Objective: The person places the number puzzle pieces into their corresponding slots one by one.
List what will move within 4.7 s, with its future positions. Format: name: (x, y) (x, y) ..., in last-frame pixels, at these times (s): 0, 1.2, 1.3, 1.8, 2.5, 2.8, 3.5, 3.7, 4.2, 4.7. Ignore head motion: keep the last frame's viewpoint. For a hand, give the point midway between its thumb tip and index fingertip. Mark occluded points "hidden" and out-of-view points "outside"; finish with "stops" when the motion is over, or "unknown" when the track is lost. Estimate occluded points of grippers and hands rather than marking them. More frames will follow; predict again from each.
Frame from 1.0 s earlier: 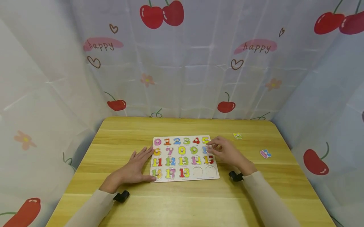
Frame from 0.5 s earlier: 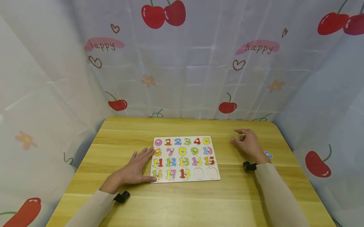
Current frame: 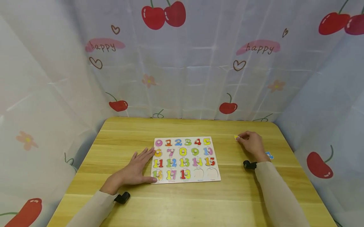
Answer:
yellow and green number 19 puzzle piece: (237, 137) (224, 144) (221, 146) (204, 166) (198, 174) stops
right hand: (239, 137) (227, 144) (224, 146) (207, 166) (199, 175) (200, 175) (231, 159) (248, 156) (265, 156) (262, 156)

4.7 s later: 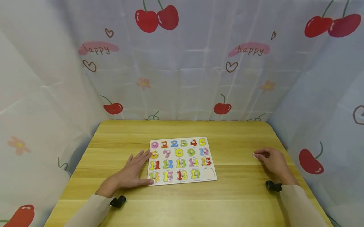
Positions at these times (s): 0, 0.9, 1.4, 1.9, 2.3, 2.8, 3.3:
blue and pink number 20 puzzle piece: (258, 154) (248, 153) (236, 154) (220, 161) (211, 169) (209, 172) (208, 173)
right hand: (256, 154) (251, 154) (239, 156) (223, 162) (213, 169) (211, 174) (209, 174)

